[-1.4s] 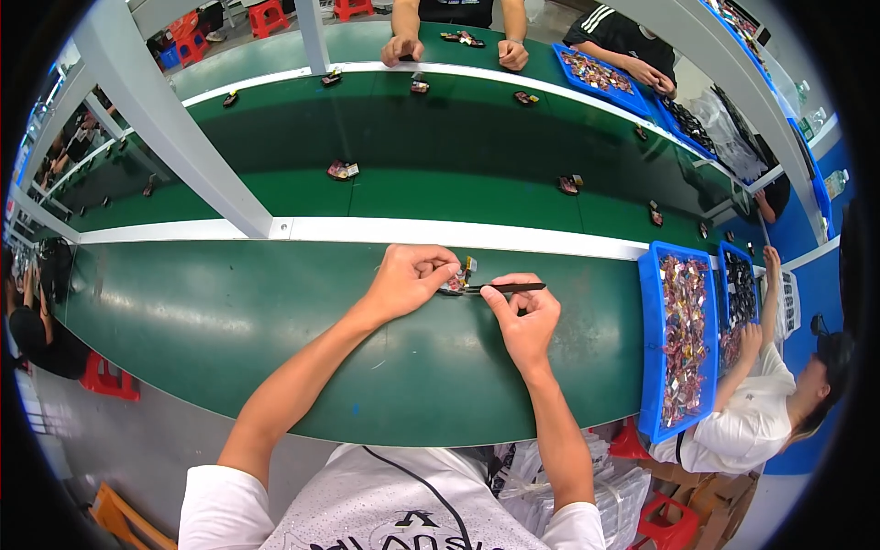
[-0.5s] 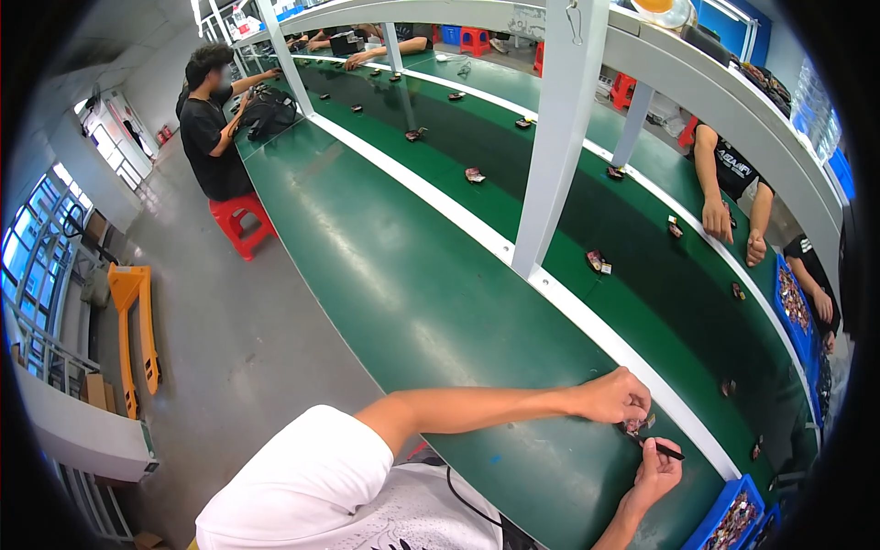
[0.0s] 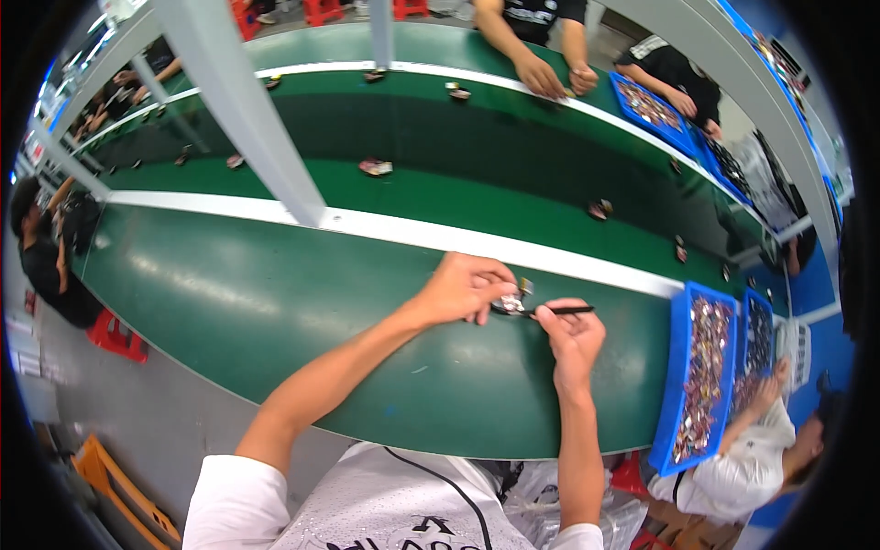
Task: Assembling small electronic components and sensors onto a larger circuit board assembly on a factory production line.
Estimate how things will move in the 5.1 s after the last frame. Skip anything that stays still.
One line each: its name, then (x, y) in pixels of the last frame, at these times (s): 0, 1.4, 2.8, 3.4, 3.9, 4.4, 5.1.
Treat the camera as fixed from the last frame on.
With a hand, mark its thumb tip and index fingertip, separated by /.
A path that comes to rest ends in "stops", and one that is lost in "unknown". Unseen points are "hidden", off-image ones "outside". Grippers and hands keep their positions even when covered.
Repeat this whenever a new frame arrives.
black tweezers: (557, 311) (554, 315) (558, 322) (554, 325) (553, 322) (545, 328) (534, 330)
small black circuit board assembly: (513, 300) hidden (534, 304) (533, 305) (531, 305) (534, 306) (507, 306)
right hand: (541, 311)/(550, 305) (533, 313)/(540, 310) (534, 316)/(541, 315) (530, 317)/(537, 316) (530, 316)/(537, 316) (525, 320)/(535, 317) (523, 324)/(531, 324)

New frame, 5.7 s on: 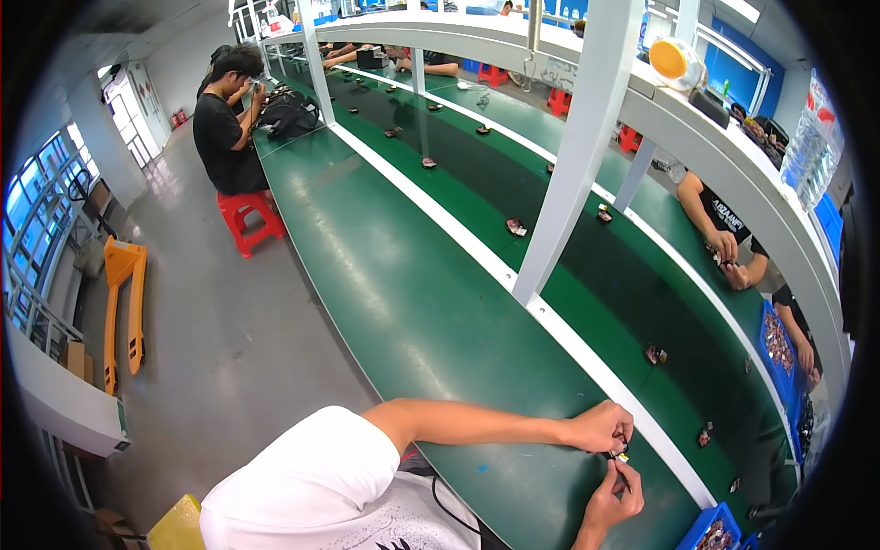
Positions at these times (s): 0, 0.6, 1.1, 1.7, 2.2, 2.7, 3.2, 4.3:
black tweezers: (619, 472) (626, 472) (617, 465) (610, 463) (640, 469) (636, 473) stops
small black circuit board assembly: (620, 448) (623, 452) (623, 305) stops
small black circuit board assembly: (656, 355) (656, 355) (656, 355) (616, 322) (608, 436) (608, 446) stops
left hand: (617, 448)/(620, 441) (621, 439)/(624, 434) (614, 293)/(605, 289) (623, 315)/(610, 307) (623, 424)/(621, 422) (621, 436)/(618, 434) stops

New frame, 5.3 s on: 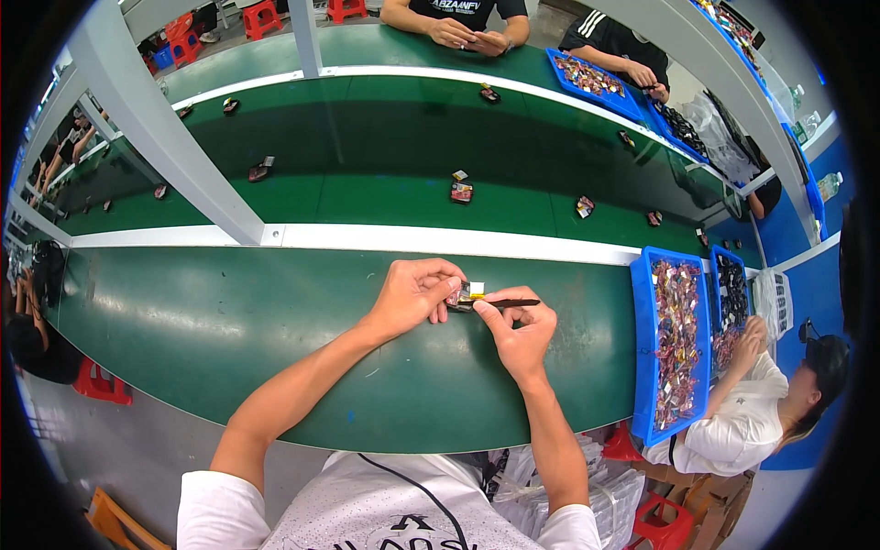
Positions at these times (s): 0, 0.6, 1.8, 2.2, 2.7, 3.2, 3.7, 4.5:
black tweezers: (503, 302) (500, 305) (486, 316) (505, 307) (501, 298) (486, 306) (486, 308) (506, 294)
small black circuit board assembly: (465, 296) (464, 291) (446, 295) (428, 325) (259, 216) (294, 186) stops
small black circuit board assembly: (461, 191) (461, 191) (461, 191) (461, 191) (461, 191) (461, 191) (371, 193) (460, 279)
left hand: (455, 281)/(462, 283) (451, 275)/(459, 277) (461, 285)/(463, 277) (466, 284)/(470, 277) (336, 171)/(325, 171) (380, 185)/(374, 197) (376, 189)/(356, 202) (441, 254)/(441, 256)

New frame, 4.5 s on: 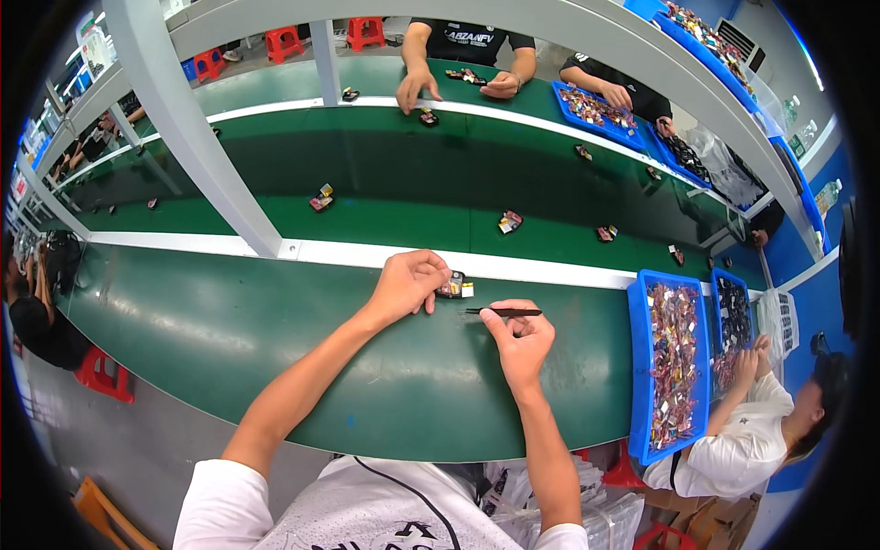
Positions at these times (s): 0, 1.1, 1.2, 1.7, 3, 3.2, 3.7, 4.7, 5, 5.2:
black tweezers: (505, 312) (505, 310) (505, 309) (508, 309) (506, 320) (504, 321) (501, 322) (499, 322) (500, 326) (483, 325)
small black circuit board assembly: (452, 285) (468, 303) (468, 304) (469, 304) (471, 306) (468, 309) (470, 306) (495, 291) (496, 295) (480, 300)
left hand: (445, 274)/(445, 277) (461, 291)/(461, 291) (461, 291)/(462, 292) (462, 291)/(465, 288) (462, 285)/(470, 289) (463, 289)/(470, 295) (464, 287)/(470, 292) (472, 301)/(475, 294) (471, 304)/(475, 298) (462, 306)/(469, 296)
right hand: (484, 313)/(494, 308) (488, 309)/(495, 303) (488, 309)/(494, 303) (488, 309)/(495, 305) (483, 314)/(490, 312) (483, 316)/(490, 313) (481, 317)/(490, 314) (484, 317)/(488, 312) (483, 320)/(488, 315) (476, 320)/(479, 319)

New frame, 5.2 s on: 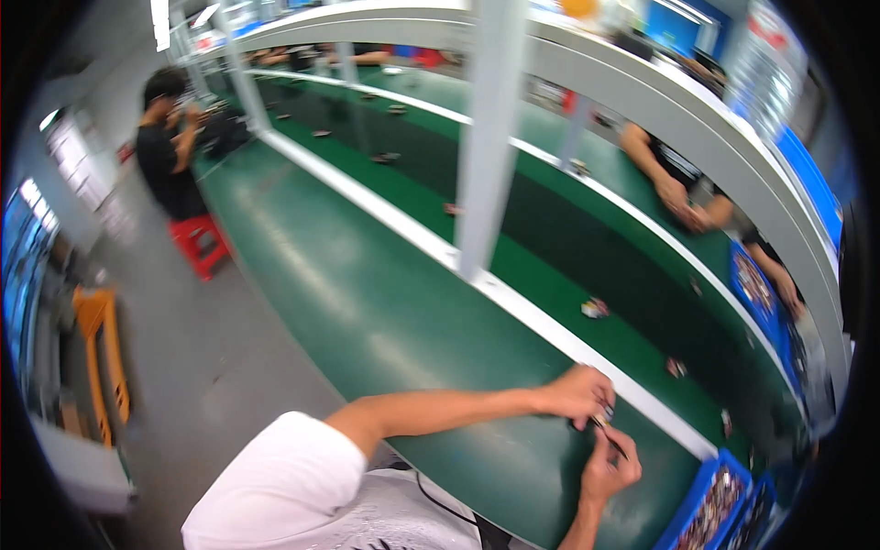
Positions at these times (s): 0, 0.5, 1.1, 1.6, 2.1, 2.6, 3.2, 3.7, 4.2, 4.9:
small black circuit board assembly: (601, 412) (620, 345) (579, 303) stops
small black circuit board assembly: (594, 308) (594, 308) (594, 308) (594, 308) (570, 285) (545, 262) (562, 405) (564, 412) (567, 417) (580, 416)
small black circuit board assembly: (675, 367) (675, 367) (675, 367) (655, 360) (629, 348) stops
left hand: (602, 416)/(611, 411) (600, 330)/(601, 322) (653, 341)/(644, 336) (650, 347)/(637, 343) (607, 280)/(599, 273) (562, 260)/(552, 257) (585, 397)/(582, 396) (587, 404)/(586, 402) (592, 412)/(592, 407) (602, 409)/(604, 406)

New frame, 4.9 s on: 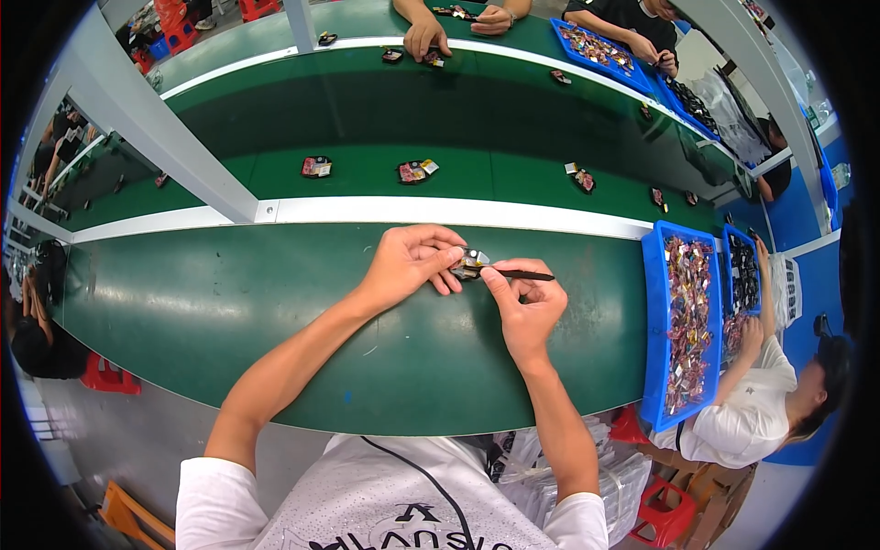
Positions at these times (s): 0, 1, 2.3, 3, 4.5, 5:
black tweezers: (517, 275) (528, 278) (529, 291) (541, 287) (591, 265) (595, 264)
small black circuit board assembly: (469, 264) (491, 260) (504, 266) (522, 264) (571, 269) (582, 270)
left hand: (458, 252)/(464, 246) (472, 250)/(475, 242) (490, 252)/(489, 250) (503, 251)/(507, 252) (538, 261)/(545, 253) (548, 260)/(552, 252)
right hand: (488, 270)/(497, 267) (502, 273)/(508, 272) (503, 283)/(514, 280) (520, 281)/(529, 279) (573, 261)/(577, 258) (584, 259)/(585, 256)

